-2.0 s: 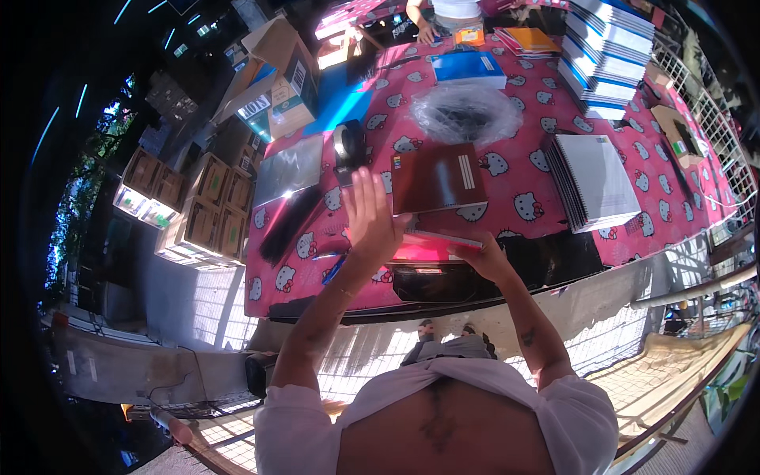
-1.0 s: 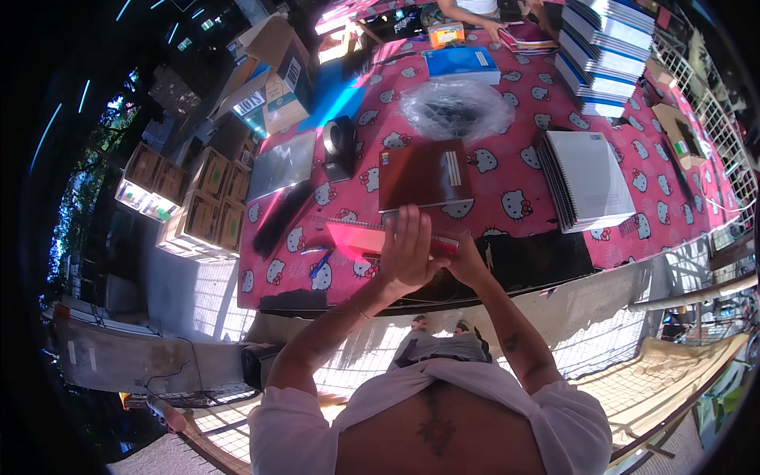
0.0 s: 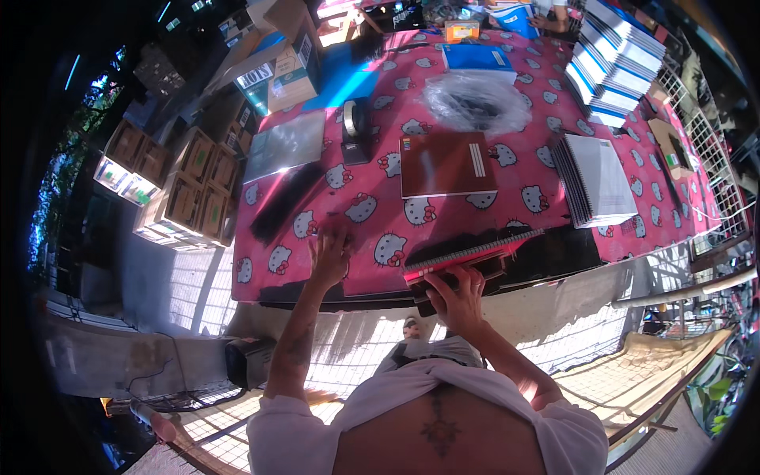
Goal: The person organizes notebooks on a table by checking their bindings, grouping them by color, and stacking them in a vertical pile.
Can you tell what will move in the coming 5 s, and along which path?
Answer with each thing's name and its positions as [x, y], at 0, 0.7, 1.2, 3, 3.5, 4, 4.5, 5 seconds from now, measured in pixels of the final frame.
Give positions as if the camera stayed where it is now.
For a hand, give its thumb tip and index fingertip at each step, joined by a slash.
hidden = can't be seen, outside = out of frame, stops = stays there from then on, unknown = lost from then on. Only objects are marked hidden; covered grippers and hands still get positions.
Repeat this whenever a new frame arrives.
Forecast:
pink spiral notebook: [469, 258] [466, 231] [460, 229] [598, 174] stops
brown spiral notebook: [446, 164] [446, 164] [446, 164] [445, 164] [444, 153] [447, 154] [487, 203] [454, 227]
blue-handled pliers: [361, 251] [385, 253] [350, 231] [332, 260] stops
left hand: [352, 253]/[342, 229] [373, 234]/[394, 234] [361, 243]/[364, 227] [417, 193]/[424, 185] [426, 177]/[430, 174] [436, 187]/[436, 172] [454, 174]/[471, 156] [427, 222]/[439, 198]
right hand: [431, 295]/[432, 277] [405, 209]/[407, 201] [431, 216]/[434, 201] [531, 185]/[549, 151] [490, 201]/[495, 184] [492, 163]/[491, 151] [512, 236]/[515, 222] [478, 250]/[490, 229]

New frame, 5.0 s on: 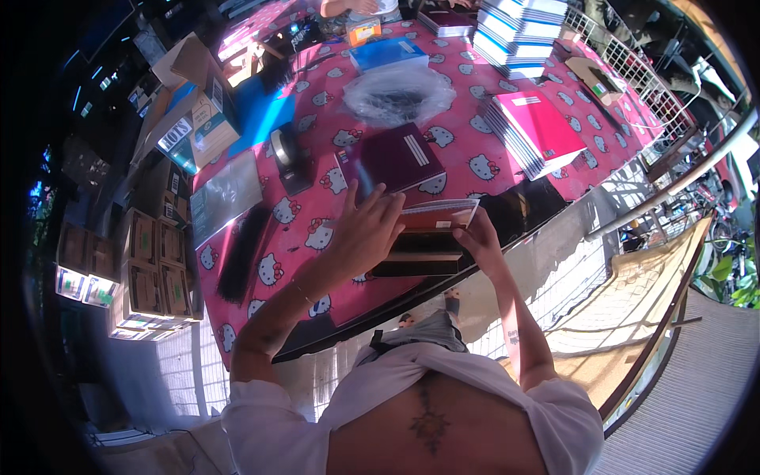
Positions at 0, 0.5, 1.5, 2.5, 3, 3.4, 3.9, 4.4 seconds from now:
brown spiral notebook: [425, 218] [419, 213] [413, 221] [414, 223] [421, 215] [417, 209] stops
left hand: [400, 221]/[405, 194] [281, 236]/[271, 229] [335, 238]/[332, 223] [351, 227]/[346, 212] [355, 222]/[352, 214] [367, 214]/[353, 193] [370, 212]/[354, 189] [369, 213]/[358, 203]
right hand: [455, 233]/[459, 209] [458, 225]/[468, 201] [360, 217]/[360, 212] [371, 222]/[363, 214] [388, 219]/[374, 211] [389, 210]/[375, 201] [406, 205]/[399, 192] [411, 210]/[404, 195]

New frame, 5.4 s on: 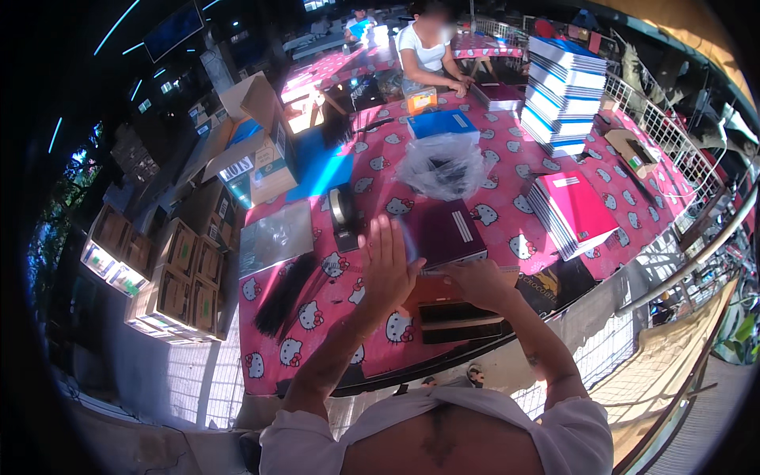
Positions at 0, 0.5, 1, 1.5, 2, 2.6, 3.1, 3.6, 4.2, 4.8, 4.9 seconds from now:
brown spiral notebook: [457, 285] [458, 285] [443, 283] [464, 289] [446, 284] [430, 282] [429, 281] [447, 296] [464, 292] [470, 298] [470, 299]
blue-handled pliers: [345, 341] [345, 341] [345, 341] [345, 341] [345, 341] [345, 341] [345, 341] [345, 341] [331, 329] [384, 313] [384, 315]
left hand: [432, 283]/[409, 248] [445, 298]/[425, 259] [453, 321]/[437, 286] [447, 294]/[439, 279] [458, 282]/[437, 244] [472, 323]/[470, 290] [490, 290]/[479, 253] [469, 317]/[455, 283] [344, 333]/[340, 324] [377, 292]/[393, 294] [379, 293]/[394, 292]
right hand: [448, 282]/[442, 266] [445, 283]/[439, 245] [459, 284]/[454, 253] [486, 295]/[480, 279] [480, 289]/[473, 276] [477, 292]/[469, 276] [475, 293]/[468, 277] [487, 316]/[486, 296] [420, 327]/[415, 307] [405, 278]/[413, 274] [404, 279]/[412, 276]

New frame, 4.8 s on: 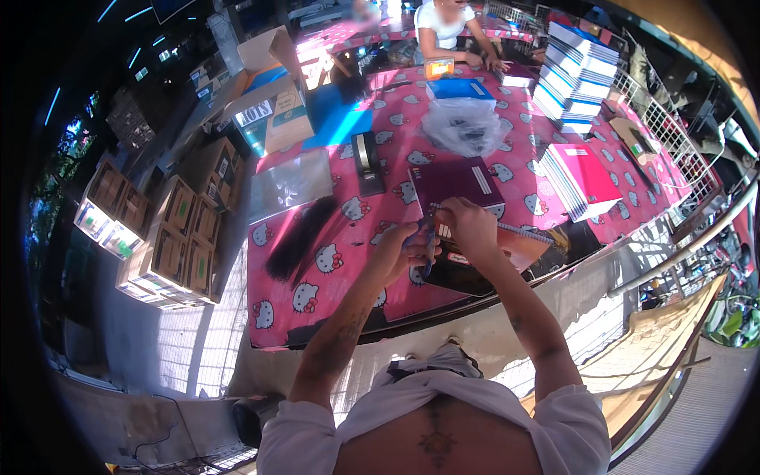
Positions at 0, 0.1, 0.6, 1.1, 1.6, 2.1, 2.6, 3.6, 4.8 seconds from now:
brown spiral notebook: [493, 243] [493, 245] [477, 246] [587, 147] [576, 184] [575, 185] [587, 174] stops
purple spiral notebook: [456, 186] [456, 186] [456, 186] [456, 186] [456, 186] [456, 186] [451, 190] [502, 191] [477, 231]
blue-handled pliers: [426, 240] [425, 242] [399, 256] [377, 266] [360, 275] stops
left hand: [414, 224]/[427, 229] [416, 225]/[428, 227] [386, 256]/[387, 237] [569, 130]/[561, 105] [569, 176]/[558, 162] [567, 184]/[551, 179] [485, 185]/[487, 177] [491, 153]/[499, 143] [340, 230]/[335, 226]
right hand: [442, 212]/[449, 210] [440, 213]/[448, 211] [577, 208]/[590, 193] [617, 201]/[621, 194] [610, 204]/[608, 196] [584, 164]/[583, 163] [599, 162]/[599, 155] [525, 220]/[526, 204] [514, 230]/[528, 208]

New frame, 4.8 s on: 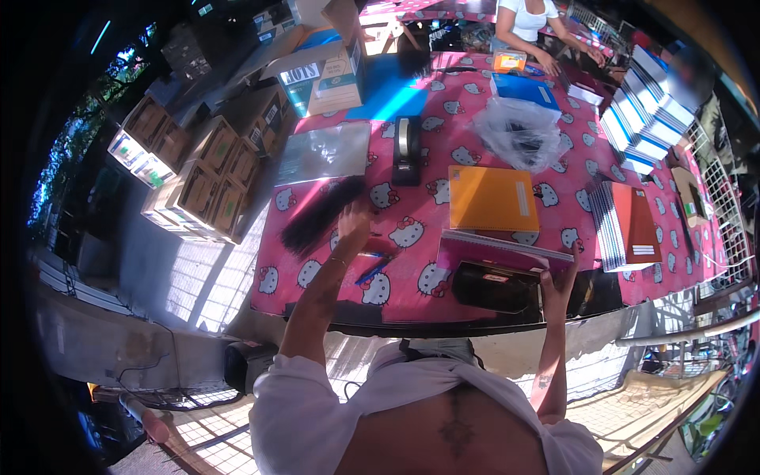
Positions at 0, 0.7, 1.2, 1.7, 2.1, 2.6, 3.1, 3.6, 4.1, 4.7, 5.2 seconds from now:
purple spiral notebook: [505, 255] [513, 252] [518, 252] [514, 252] [514, 250] [518, 252] [524, 254] [534, 255] [530, 253] [531, 257] [516, 253]
left hand: [368, 210]/[364, 205] [438, 237]/[440, 225] [443, 234]/[442, 225] [447, 238]/[453, 222] [452, 239]/[456, 223] [472, 262]/[459, 224] [472, 244]/[461, 207] [474, 264]/[459, 222] [480, 274]/[474, 232] [499, 264]/[496, 232] [499, 288]/[506, 251]
right hand: [542, 271]/[564, 250] [460, 231]/[461, 227] [462, 236]/[458, 228] [465, 240]/[463, 229] [476, 244]/[471, 232] [480, 235]/[482, 229] [505, 247]/[501, 232] [500, 242]/[500, 233] [498, 242]/[499, 234] [533, 268]/[534, 249] [527, 261]/[526, 243]

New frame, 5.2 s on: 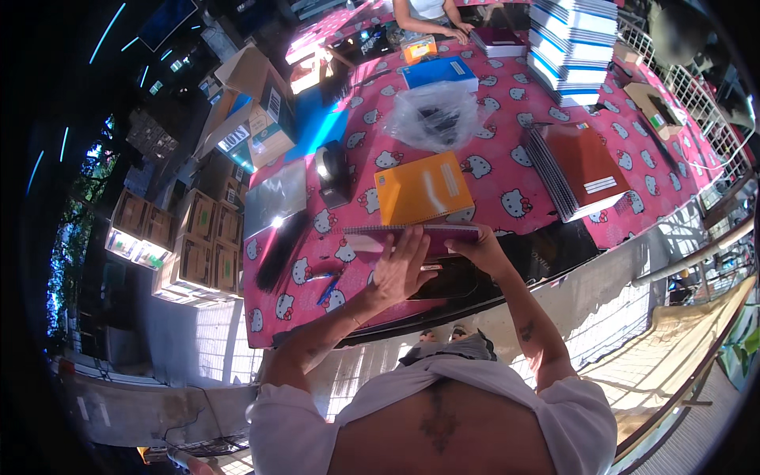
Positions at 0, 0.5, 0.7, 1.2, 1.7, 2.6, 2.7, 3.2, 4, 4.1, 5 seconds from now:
purple spiral notebook: [412, 240] [409, 238] [421, 234] [417, 232] [455, 254] [429, 275] [428, 274] [416, 273] [277, 207] [266, 187] [371, 158]
blue-handled pliers: [325, 285] [325, 285] [325, 285] [325, 285] [333, 281] [357, 288] [357, 289] [330, 275] [309, 289] [309, 289] hidden
left hand: [433, 274]/[426, 237] [447, 266]/[441, 228] [464, 240]/[452, 197] [485, 260]/[472, 213] [340, 286]/[324, 264] [351, 270]/[373, 270] [351, 269]/[374, 270] [338, 281]/[341, 267] [243, 231]/[244, 225] [241, 207]/[241, 202] [348, 159]/[343, 156]
right hand: [450, 240]/[445, 223] [451, 244]/[445, 226] [453, 245]/[448, 230] [460, 239]/[456, 228] [439, 308]/[450, 290] [380, 251]/[378, 242] [381, 251]/[377, 242] [399, 263]/[398, 249] [485, 175]/[498, 172] [468, 179]/[488, 174] [461, 190]/[461, 178]

